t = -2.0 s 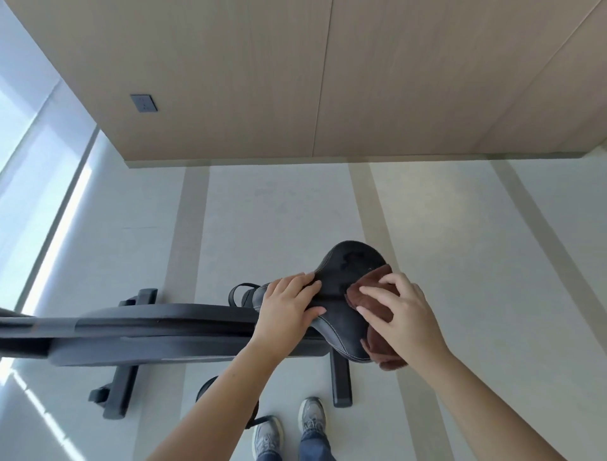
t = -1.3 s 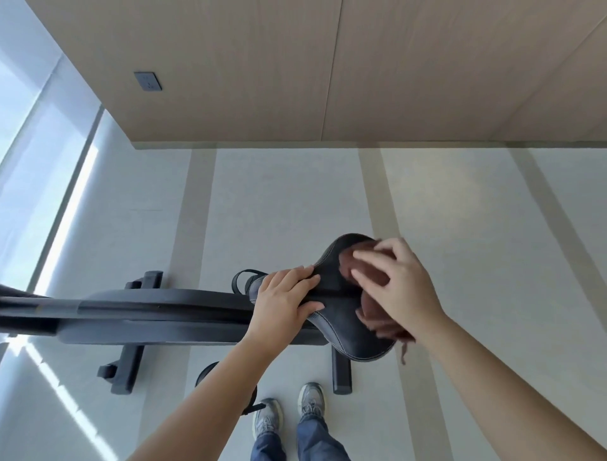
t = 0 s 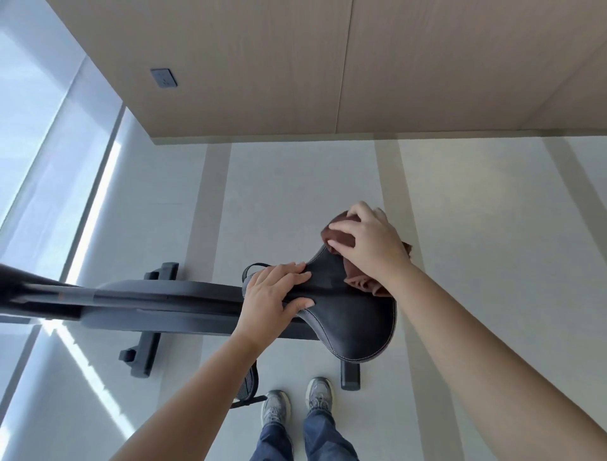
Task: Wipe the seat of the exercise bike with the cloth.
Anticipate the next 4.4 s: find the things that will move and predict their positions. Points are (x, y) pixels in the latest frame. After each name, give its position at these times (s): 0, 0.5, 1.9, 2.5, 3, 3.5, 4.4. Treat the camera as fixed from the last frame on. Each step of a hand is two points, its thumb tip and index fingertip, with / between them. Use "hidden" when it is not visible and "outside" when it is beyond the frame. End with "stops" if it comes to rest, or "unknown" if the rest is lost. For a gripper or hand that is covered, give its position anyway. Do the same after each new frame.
brown cleaning cloth: (362, 255) (350, 302) (361, 342) (362, 297) (354, 309) (294, 307) (329, 349)
left hand: (317, 294)/(309, 273) (316, 299)/(305, 268) (283, 301)/(281, 269) (284, 300)/(278, 272) (283, 299)/(279, 272) (221, 314)/(222, 285) (229, 336)/(235, 310)
right hand: (331, 239)/(332, 225) (315, 294)/(313, 280) (342, 334)/(345, 312) (331, 292)/(328, 276) (324, 300)/(320, 281) (263, 321)/(256, 301) (291, 347)/(306, 338)

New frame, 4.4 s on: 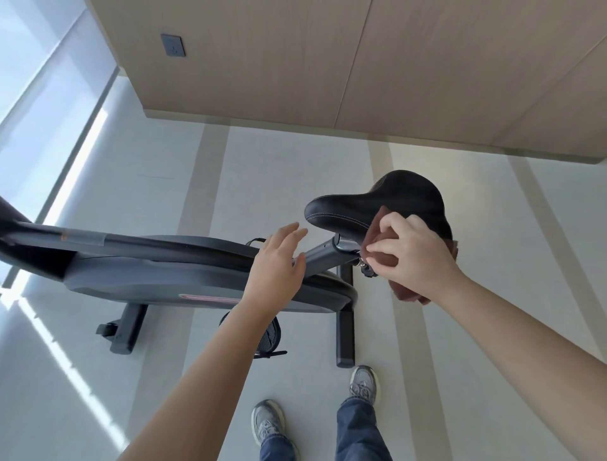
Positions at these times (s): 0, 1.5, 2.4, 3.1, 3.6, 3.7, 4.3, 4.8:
brown cleaning cloth: (403, 257) (461, 231) (457, 246) (446, 208) (431, 180) (427, 175) (419, 162) (394, 172)
left hand: (299, 250)/(304, 226) (412, 246)/(402, 194) (409, 248)/(400, 189) (420, 245)/(404, 193) (418, 238)/(405, 188) (415, 239)/(394, 188) (421, 209)/(363, 193) (420, 208)/(359, 194)
right hand: (368, 254)/(374, 254) (454, 216)/(447, 198) (453, 230)/(450, 217) (435, 190)/(428, 178) (408, 184)/(395, 174) (403, 184)/(389, 178) (413, 178)/(401, 178) (389, 186)/(372, 188)

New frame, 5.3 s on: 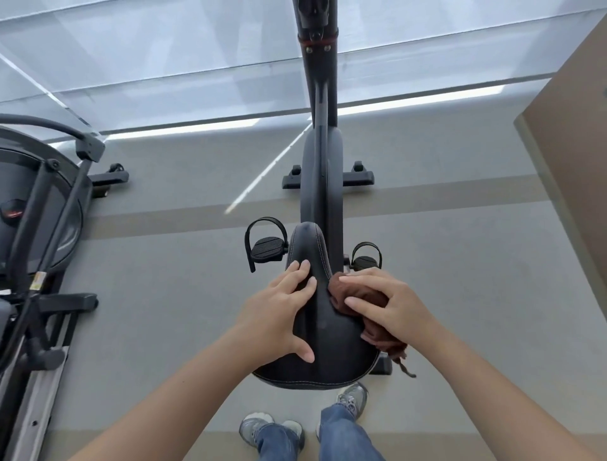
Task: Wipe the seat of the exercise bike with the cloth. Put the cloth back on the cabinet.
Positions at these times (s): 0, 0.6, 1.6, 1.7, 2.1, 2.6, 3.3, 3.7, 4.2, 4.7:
brown cleaning cloth: (368, 312) (383, 337) (324, 428) outside outside hidden hidden hidden hidden hidden
left hand: (318, 351)/(322, 265) (320, 349)/(320, 264) (282, 374)/(303, 353) (302, 419)/(330, 401) outside unknown
right hand: (344, 302)/(335, 280) (363, 313)/(356, 290) (325, 408)/(355, 394) outside unknown

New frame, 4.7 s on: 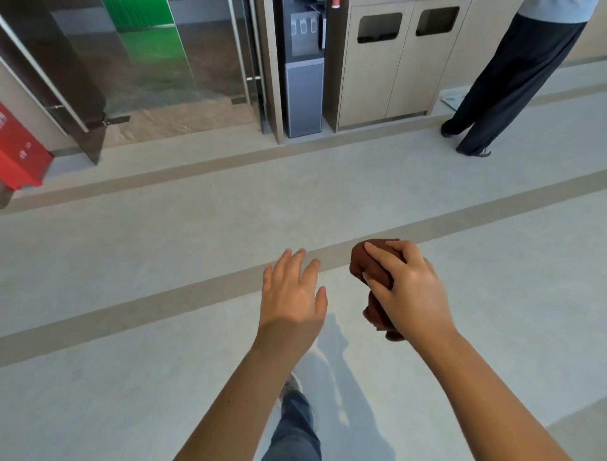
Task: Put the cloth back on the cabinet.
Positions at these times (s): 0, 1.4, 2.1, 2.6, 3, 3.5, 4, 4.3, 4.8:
brown cleaning cloth: (383, 284) (350, 27) outside outside outside outside outside outside outside
left hand: (319, 279)/(314, 255) (333, 39)/(331, 28) outside outside outside outside outside outside outside
right hand: (370, 274)/(366, 242) (346, 26)/(347, 15) outside outside outside outside outside outside outside

